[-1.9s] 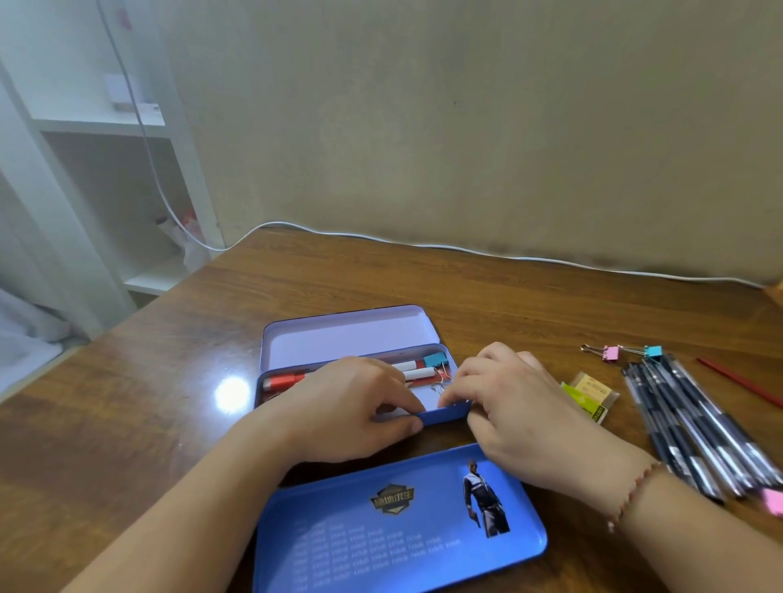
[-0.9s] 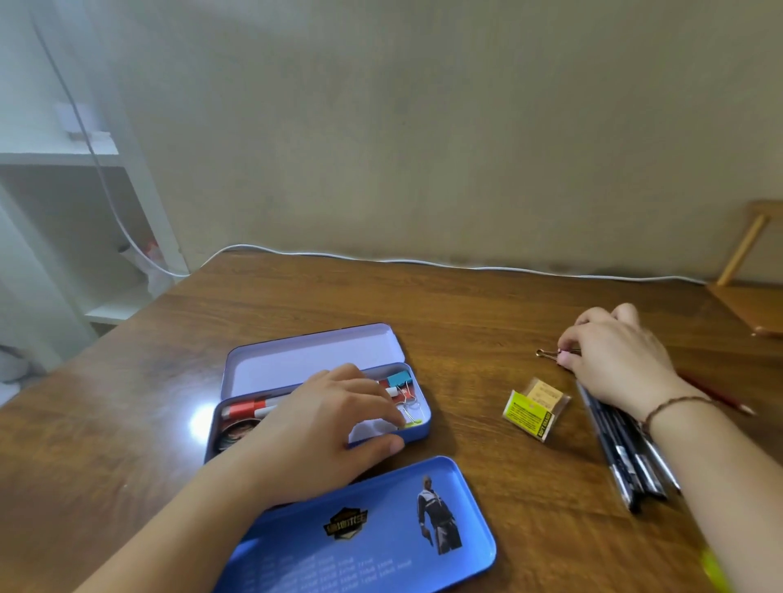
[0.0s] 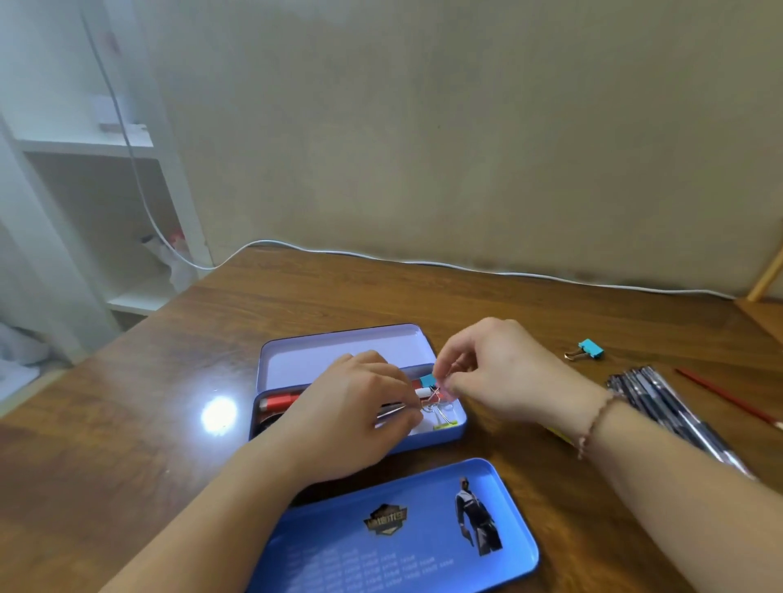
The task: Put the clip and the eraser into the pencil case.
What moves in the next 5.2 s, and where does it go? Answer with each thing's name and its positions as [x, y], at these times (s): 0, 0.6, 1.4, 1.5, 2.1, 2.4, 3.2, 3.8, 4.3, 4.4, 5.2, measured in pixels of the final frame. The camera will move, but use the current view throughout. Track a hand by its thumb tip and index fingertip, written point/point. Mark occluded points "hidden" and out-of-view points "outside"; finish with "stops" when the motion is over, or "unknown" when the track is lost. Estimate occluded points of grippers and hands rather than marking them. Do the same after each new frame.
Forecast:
teal binder clip: [590, 348] [590, 348] [517, 333] [463, 345] [430, 403] [425, 412] stops
wrapped pack of yellow erasers: [580, 410] [580, 410] [580, 410] [580, 410] [580, 410] [580, 410] [570, 418] [547, 421] [432, 391] [421, 385] [346, 432]
left hand: [424, 409]/[428, 406] [445, 419]/[430, 417] [443, 381]/[441, 390] [446, 360]/[453, 394] [427, 384]/[435, 392] [412, 391]/[414, 396] [407, 388]/[410, 394] [443, 400]/[440, 382] [414, 385]/[418, 364] [398, 380]/[402, 362] [353, 401]/[367, 355]
right hand: [447, 382]/[434, 380] [443, 372]/[439, 373] [500, 345]/[507, 329] [443, 361]/[456, 342] [438, 360]/[437, 367] [438, 371]/[439, 384] [540, 428]/[543, 397] [515, 389]/[536, 389] [431, 414]/[430, 364] [450, 380]/[443, 339] [348, 407]/[342, 404]

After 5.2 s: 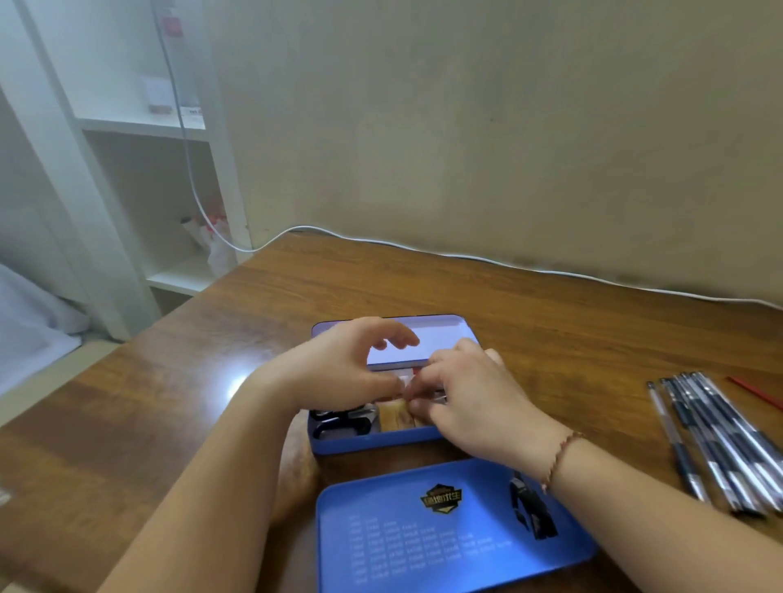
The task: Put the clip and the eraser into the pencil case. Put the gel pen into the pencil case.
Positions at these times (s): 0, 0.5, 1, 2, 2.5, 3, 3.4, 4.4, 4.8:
wrapped pack of yellow erasers: [401, 413] [424, 405] stops
blue pencil case tray: [448, 526] [448, 526] [448, 526] [560, 510] [643, 533] stops
black gel pen: [677, 443] [677, 443] [677, 443] [665, 440] [668, 404] [613, 488] [601, 478] [608, 474] [612, 480]
left hand: [409, 383]/[421, 341] [409, 432]/[435, 347] [489, 427]/[498, 388] [503, 456]/[489, 455] [563, 449]/[535, 455] [607, 489]/[597, 473] [573, 482]/[589, 476] [575, 478]/[594, 479] [577, 486]/[599, 488]
right hand: [403, 390]/[396, 386] [560, 435]/[550, 435] [651, 591]/[636, 562] [682, 472]/[697, 463] [747, 428]/[732, 436] [674, 475]/[657, 466] [673, 469]/[668, 468] [782, 421]/[781, 426] [692, 440]/[705, 460]

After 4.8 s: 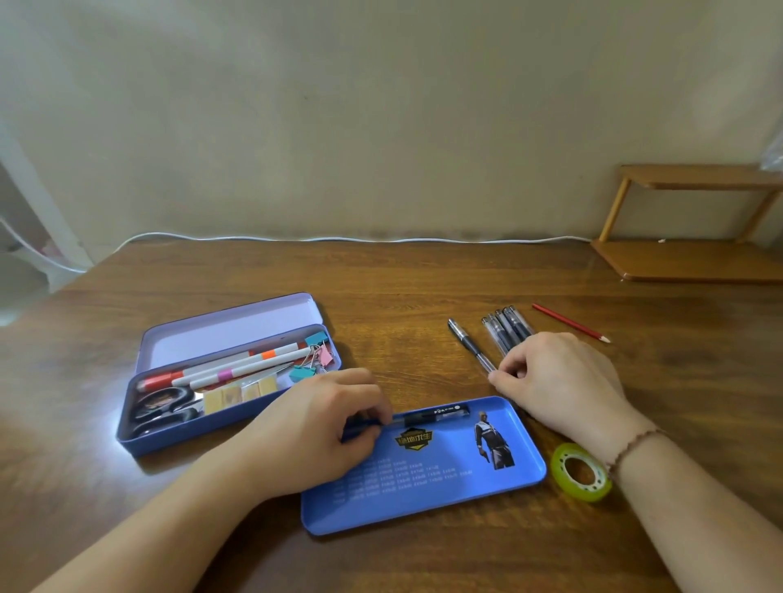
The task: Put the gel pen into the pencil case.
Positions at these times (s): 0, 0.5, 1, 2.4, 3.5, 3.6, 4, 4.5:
black gel pen: [410, 418] [387, 413] stops
black gel pen: [480, 356] [435, 364] [449, 377] [393, 424] stops
black gel pen: [497, 335] [497, 335] [497, 335] [497, 335] [409, 439] [392, 435] stops
black gel pen: [505, 331] [505, 331] [505, 331] [505, 331] [505, 331] [505, 331] [505, 331] [506, 357]
left hand: [379, 431]/[394, 428] [356, 344]/[364, 322] [393, 434]/[401, 396] [372, 438]/[365, 430] [367, 431]/[359, 429] [369, 429]/[359, 428] [372, 434]/[360, 426] [371, 420]/[362, 420]
right hand: [482, 366]/[496, 380] [457, 375]/[465, 377] [491, 375]/[485, 369] [511, 364]/[524, 372] [455, 418]/[451, 420] [436, 422]/[434, 422] [437, 396]/[445, 398] [509, 371]/[537, 383]

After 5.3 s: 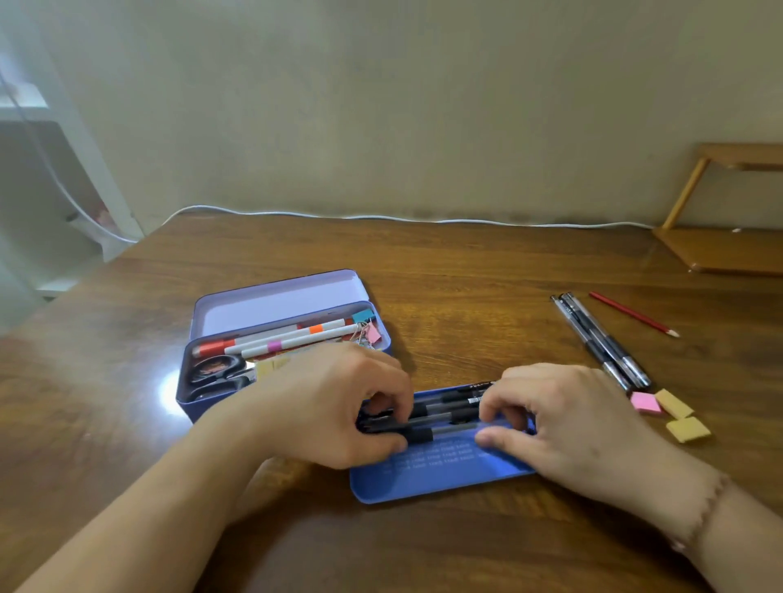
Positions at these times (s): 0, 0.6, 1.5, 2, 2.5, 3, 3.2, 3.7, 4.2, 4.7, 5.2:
black gel pen: [592, 345] [592, 345] [574, 331] [491, 408] [460, 436] [458, 433] [458, 433] [451, 434] stops
black gel pen: [602, 342] [602, 342] [602, 342] [602, 342] [602, 342] [602, 342] [602, 342] [596, 328] [536, 324] [441, 443] [443, 445]
left hand: [408, 442]/[402, 421] [408, 447]/[393, 420] [411, 445]/[387, 419] [406, 437]/[386, 417] [415, 434]/[393, 414] [420, 450]/[400, 422] [425, 444]/[401, 423] [427, 440]/[401, 420] [421, 432]/[412, 422] [399, 393]/[399, 390] [405, 457]/[400, 423]
right hand: [480, 440]/[493, 422] [550, 354]/[559, 358] [593, 342]/[608, 358] [545, 411]/[533, 390] [498, 454]/[502, 426] [515, 415]/[529, 388] [598, 347]/[614, 349] [596, 346]/[619, 353] [565, 351]/[577, 361] [489, 449]/[495, 442] [474, 459]/[477, 431]

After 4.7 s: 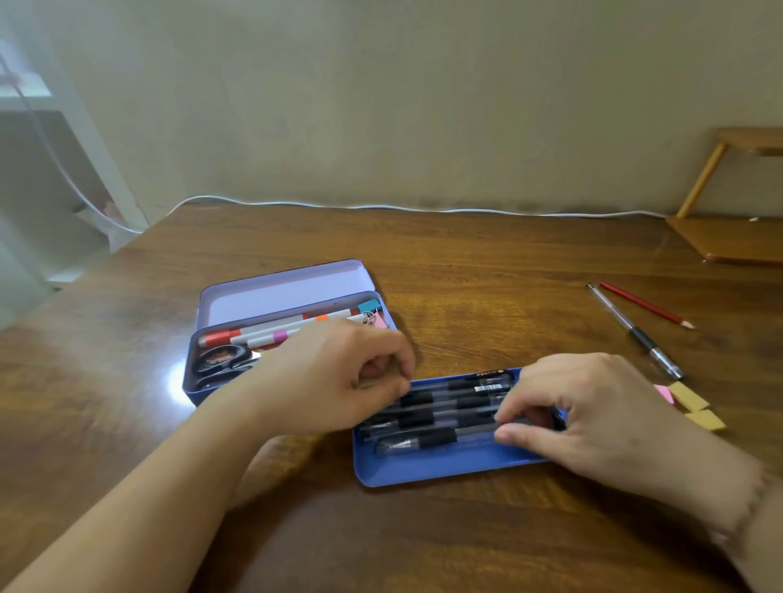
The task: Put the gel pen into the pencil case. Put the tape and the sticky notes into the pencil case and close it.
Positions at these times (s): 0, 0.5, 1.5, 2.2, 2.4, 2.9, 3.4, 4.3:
black gel pen: [634, 330] [634, 330] [542, 303] [466, 442] [467, 440] [463, 449] [455, 450] [455, 450]
red pencil: [646, 304] [646, 304] [646, 304] [646, 304] [646, 304] [646, 304] [628, 306] [457, 465]
left hand: [406, 384]/[406, 381] [411, 448]/[407, 414] [427, 348]/[432, 313] [431, 468]/[421, 433] [432, 471]/[422, 431] [429, 460]/[424, 431] [435, 409]/[428, 391] [453, 434]/[459, 374]
right hand: [497, 441]/[503, 433] [482, 450]/[485, 422] [574, 339]/[579, 338] [511, 449]/[498, 424] [525, 438]/[500, 430] [564, 371]/[559, 362] [662, 318]/[657, 317] [608, 414]/[608, 379]

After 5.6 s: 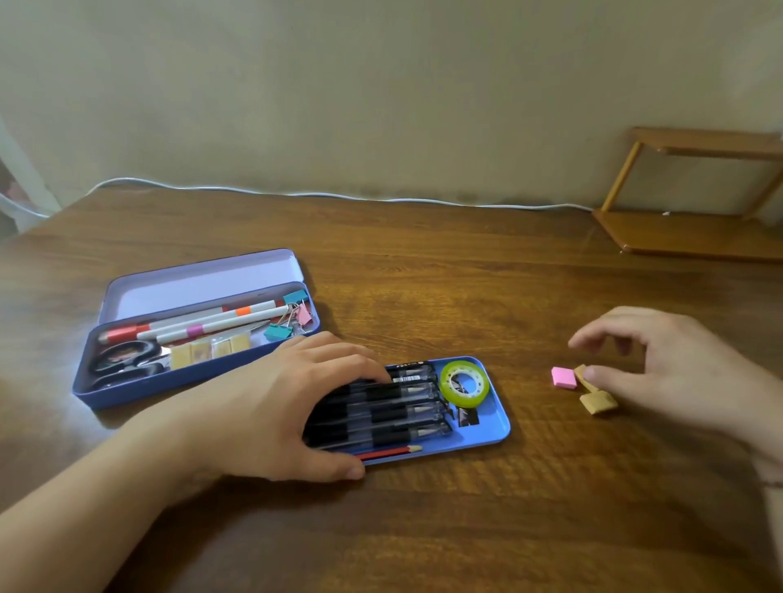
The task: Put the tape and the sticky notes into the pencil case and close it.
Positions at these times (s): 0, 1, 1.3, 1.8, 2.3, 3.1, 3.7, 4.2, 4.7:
pink eraser marked A: [563, 377] [520, 383] [475, 406] [466, 431] stops
small yellow eraser: [598, 401] hidden hidden hidden [582, 394] [463, 410] stops
small yellow eraser: [585, 377] [585, 377] [585, 377] [585, 377] [585, 377] hidden hidden [543, 384] [500, 393]
right hand: [576, 379]/[567, 357] [518, 396]/[499, 368] [469, 421]/[474, 412] [484, 424]/[484, 396] [581, 403]/[575, 401] [476, 426]/[464, 418] [505, 396]/[478, 395] [550, 381]/[532, 386] [512, 417]/[507, 390]

